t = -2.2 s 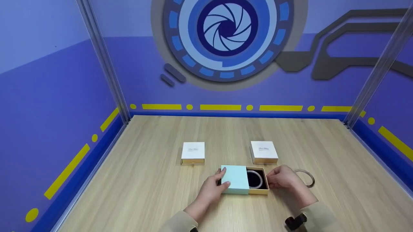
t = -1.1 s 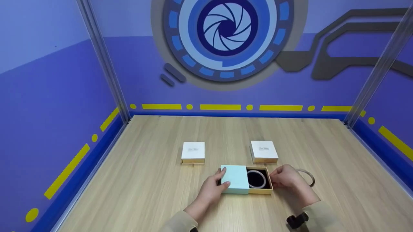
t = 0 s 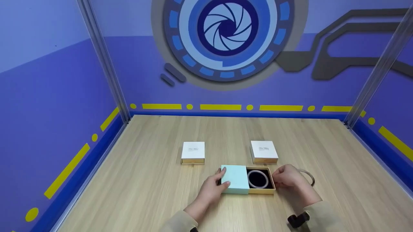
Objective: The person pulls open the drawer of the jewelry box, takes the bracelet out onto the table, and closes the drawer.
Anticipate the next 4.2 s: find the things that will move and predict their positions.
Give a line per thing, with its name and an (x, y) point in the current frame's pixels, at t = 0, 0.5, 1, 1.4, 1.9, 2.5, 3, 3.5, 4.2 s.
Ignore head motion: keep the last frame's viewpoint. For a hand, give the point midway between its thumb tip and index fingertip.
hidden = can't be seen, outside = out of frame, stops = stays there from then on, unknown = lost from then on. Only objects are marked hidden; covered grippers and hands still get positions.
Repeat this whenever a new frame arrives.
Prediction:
right hand: (274, 183) (274, 183) (274, 183) (274, 172) (263, 172) (262, 173) (264, 173) stops

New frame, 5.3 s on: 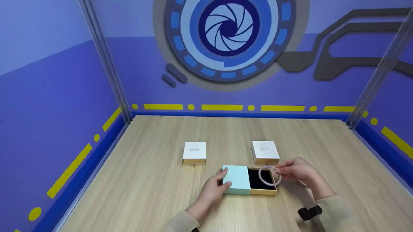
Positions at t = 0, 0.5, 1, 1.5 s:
pale pink bangle bracelet: (270, 176) (280, 174) (291, 172) (302, 173)
right hand: (276, 172) (286, 171) (297, 171) (308, 172)

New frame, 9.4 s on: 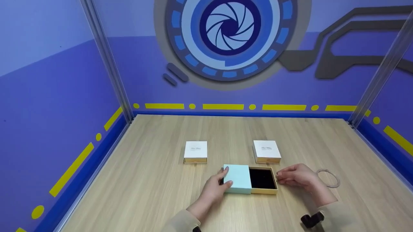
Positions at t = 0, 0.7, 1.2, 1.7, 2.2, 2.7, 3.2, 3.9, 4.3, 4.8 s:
right hand: (278, 177) (275, 179) (275, 180) (274, 180) (273, 180) stops

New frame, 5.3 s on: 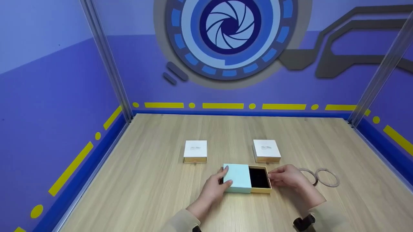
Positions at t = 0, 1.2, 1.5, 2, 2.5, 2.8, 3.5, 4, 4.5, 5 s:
right hand: (269, 179) (266, 179) (266, 179) (265, 178) (263, 178) (262, 179) (261, 178) (259, 178) stops

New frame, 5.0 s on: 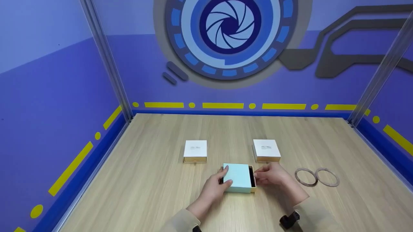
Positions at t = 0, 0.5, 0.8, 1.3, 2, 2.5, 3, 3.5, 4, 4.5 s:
right hand: (256, 178) (254, 178) (253, 178) (251, 178) (251, 177) (251, 172) (248, 167) (250, 170) (252, 178) (247, 182)

